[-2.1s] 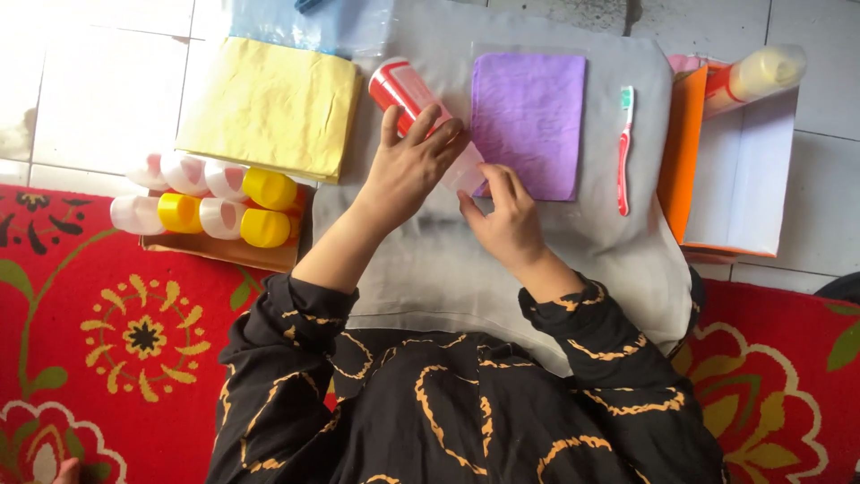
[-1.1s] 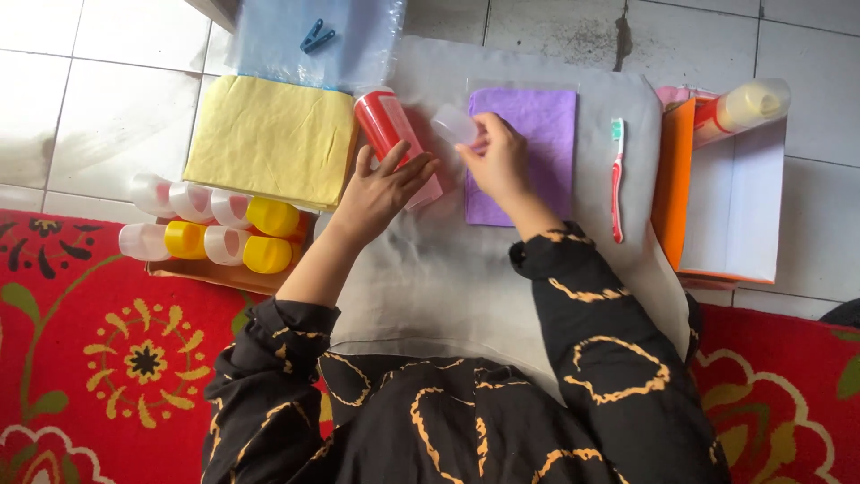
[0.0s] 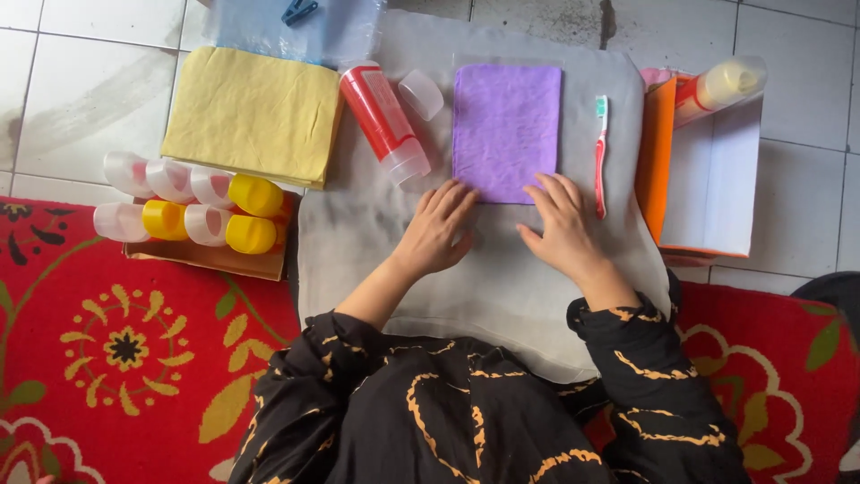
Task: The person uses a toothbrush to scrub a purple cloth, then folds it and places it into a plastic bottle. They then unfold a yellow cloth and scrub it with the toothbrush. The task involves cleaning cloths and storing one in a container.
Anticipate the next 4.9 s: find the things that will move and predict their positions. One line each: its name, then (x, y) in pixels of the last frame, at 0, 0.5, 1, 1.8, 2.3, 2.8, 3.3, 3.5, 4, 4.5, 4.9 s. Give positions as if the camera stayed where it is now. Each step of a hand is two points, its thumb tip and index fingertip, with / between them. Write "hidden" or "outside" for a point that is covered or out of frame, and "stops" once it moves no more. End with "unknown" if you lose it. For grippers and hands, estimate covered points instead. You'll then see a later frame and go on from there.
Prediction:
left hand: (469, 230)/(478, 192) (472, 216)/(483, 196) (476, 207)/(475, 205) (466, 207)/(470, 204) (469, 212)/(469, 203) (469, 201)/(468, 197) (470, 205)/(474, 200) (469, 198)/(474, 193) (459, 198)/(471, 183) (462, 202)/(473, 192) (472, 207)/(481, 200)
right hand: (522, 226)/(525, 188) (537, 219)/(535, 202) (542, 211)/(541, 209) (542, 207)/(540, 208) (537, 219)/(534, 206) (543, 210)/(536, 203) (550, 205)/(544, 201) (550, 202)/(549, 195) (548, 195)/(554, 185) (545, 195)/(556, 185) (540, 195)/(533, 195)

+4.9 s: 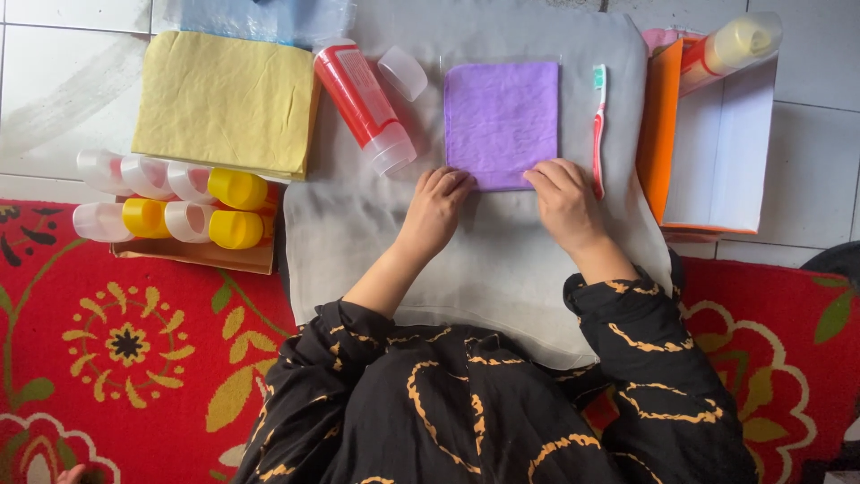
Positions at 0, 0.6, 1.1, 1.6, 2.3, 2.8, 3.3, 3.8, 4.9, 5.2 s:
purple cloth in clear sleeve: (501, 126) (504, 136) (505, 142) (506, 141) (505, 139) (511, 154) (514, 150) stops
left hand: (462, 191)/(471, 184) (471, 211)/(470, 190) (466, 201)/(469, 189) (466, 183)/(469, 173) (471, 190)/(475, 172) (475, 200)/(477, 185) (476, 172)/(473, 159) (486, 183)/(488, 159) (477, 178)/(475, 171) (485, 157)/(479, 153)
right hand: (534, 177)/(527, 176) (529, 202)/(528, 186) (528, 204)/(528, 189) (534, 186)/(529, 178) (526, 191)/(522, 174) (536, 195)/(533, 188) (538, 176)/(540, 171) (524, 191)/(529, 164) (530, 179)/(537, 160) (532, 164)/(535, 152)

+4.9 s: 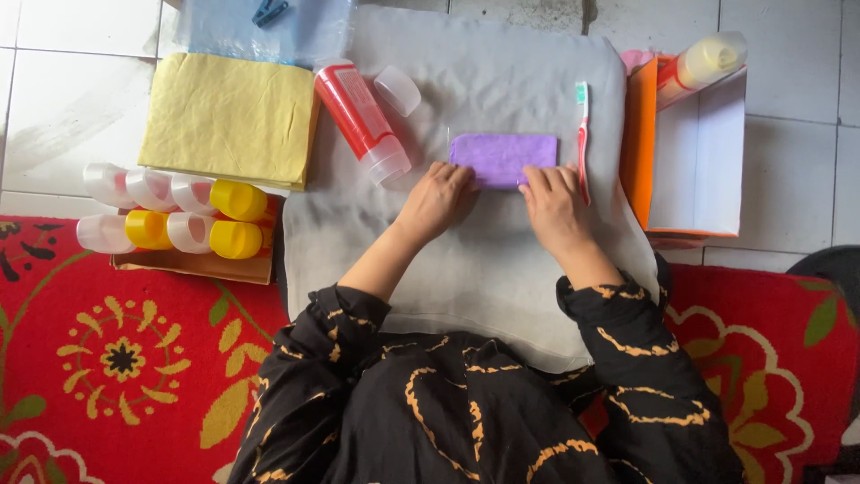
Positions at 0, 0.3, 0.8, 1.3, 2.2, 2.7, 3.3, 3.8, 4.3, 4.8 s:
red-labelled translucent plastic bottle: (363, 124) (363, 124) (363, 124) (363, 124) (363, 124) (363, 124) (366, 124) (402, 155) (411, 162) (366, 178)
purple cloth in clear sleeve: (503, 160) (505, 157) (505, 158) (506, 183) (509, 173) (498, 169) (505, 171) (493, 171) (459, 180) (391, 192)
left hand: (470, 188)/(468, 181) (477, 167)/(472, 164) (486, 181)/(479, 156) (475, 203)/(478, 189) (503, 178)/(500, 151) (498, 179)/(493, 138) (392, 132)/(394, 128) (434, 138)/(428, 133) (444, 147)/(444, 146) (330, 149)/(364, 149)
right hand: (520, 188)/(527, 171) (522, 175)/(524, 163) (511, 185)/(523, 155) (517, 209)/(525, 181) (524, 169)/(521, 155) (507, 180)/(511, 152) (508, 188)/(514, 153) (506, 193)/(512, 156) (504, 167)/(511, 125) (425, 117)/(414, 90)

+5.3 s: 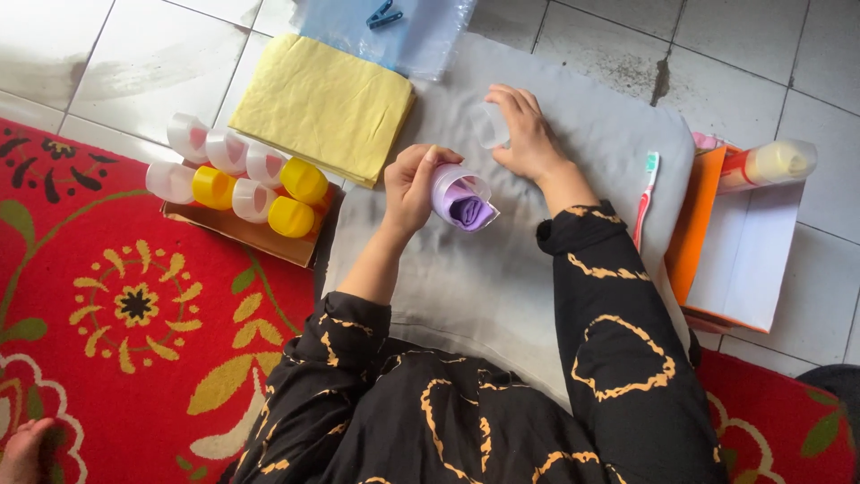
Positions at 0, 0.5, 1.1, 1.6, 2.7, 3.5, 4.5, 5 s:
red-labelled translucent plastic bottle: (443, 186) (471, 191) (465, 215) (483, 230) (505, 249) (561, 197) (555, 196) (810, 233)
clear plastic bottle cap: (492, 125) (531, 218) (517, 247) (528, 271) (540, 290) (588, 189) (578, 194) outside
purple cloth in clear sleeve: (465, 207) (497, 210) (504, 247) (516, 264) (534, 285) (580, 191) (573, 195) outside
left hand: (434, 150)/(458, 165) (467, 156)/(485, 167) (491, 199)/(498, 207) (504, 211)/(515, 226) (531, 240)/(545, 259) (555, 216)/(563, 160) (543, 226)/(539, 176) (508, 183)/(491, 142)
right hand: (500, 144)/(489, 101) (513, 245)/(547, 190) (504, 272)/(536, 222) (490, 297)/(553, 229) (535, 321)/(575, 223) (571, 209)/(594, 156) (539, 213)/(601, 196) (818, 248)/outside

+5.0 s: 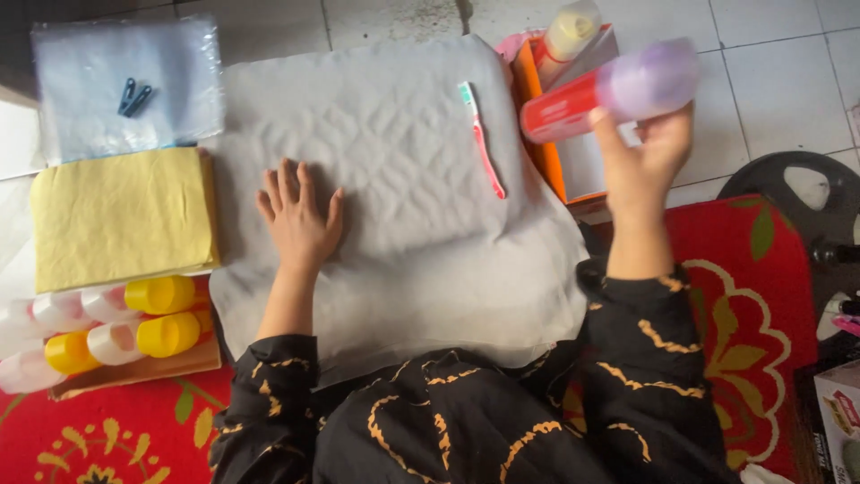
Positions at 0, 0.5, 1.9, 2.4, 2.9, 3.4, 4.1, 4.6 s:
red-labelled translucent plastic bottle: (591, 101) (606, 64) (595, 54) stops
clear plastic bottle cap: (658, 77) (641, 34) (619, 7) stops
purple cloth in clear sleeve: (632, 86) (629, 45) (611, 23) stops
left hand: (339, 193)/(301, 165) (347, 192)/(310, 164) (345, 190)/(305, 165) (345, 193)/(306, 166) (342, 193)/(307, 167) (233, 168)/(208, 155) (181, 162)/(189, 173) (133, 289)/(106, 293)
right hand: (601, 112)/(644, 83) (604, 65)/(642, 47) (589, 67)/(641, 33) (409, 177)/(411, 131) (388, 177)/(398, 134) (390, 176)/(402, 133) (389, 176)/(397, 132) (306, 166)/(301, 155)

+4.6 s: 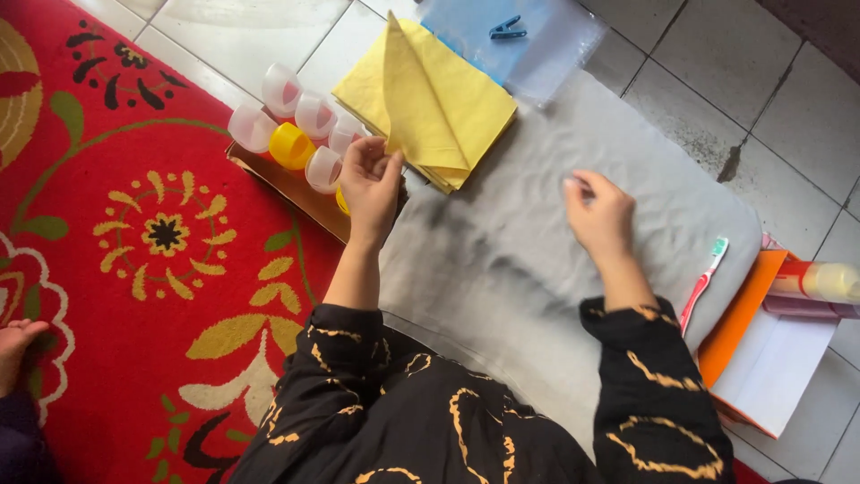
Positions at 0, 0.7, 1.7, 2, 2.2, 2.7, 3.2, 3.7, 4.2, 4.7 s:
yellow cloth: (433, 101) (426, 101) (708, 163) (639, 212) (632, 220) (628, 223) (612, 220) stops
red and white toothbrush: (700, 285) (700, 285) (700, 285) (700, 285) (700, 285) (700, 285) (700, 285) (702, 285) (704, 284) (737, 271)
left hand: (398, 154)/(380, 138) (393, 168)/(380, 153) (602, 61)/(630, 43) (526, 193)/(528, 194) (529, 200)/(535, 180) (514, 204)/(530, 189) (543, 128)/(538, 136) (546, 137)/(551, 134) (570, 154)/(582, 143) (564, 152)/(574, 143)
right hand: (568, 183)/(574, 173) (507, 105)/(512, 103) outside (720, 304)/(726, 302) (704, 308)/(709, 304) (700, 319)/(707, 306) (727, 235)/(731, 231) (742, 236)/(730, 233) (693, 299)/(700, 302) (719, 295)/(725, 294)

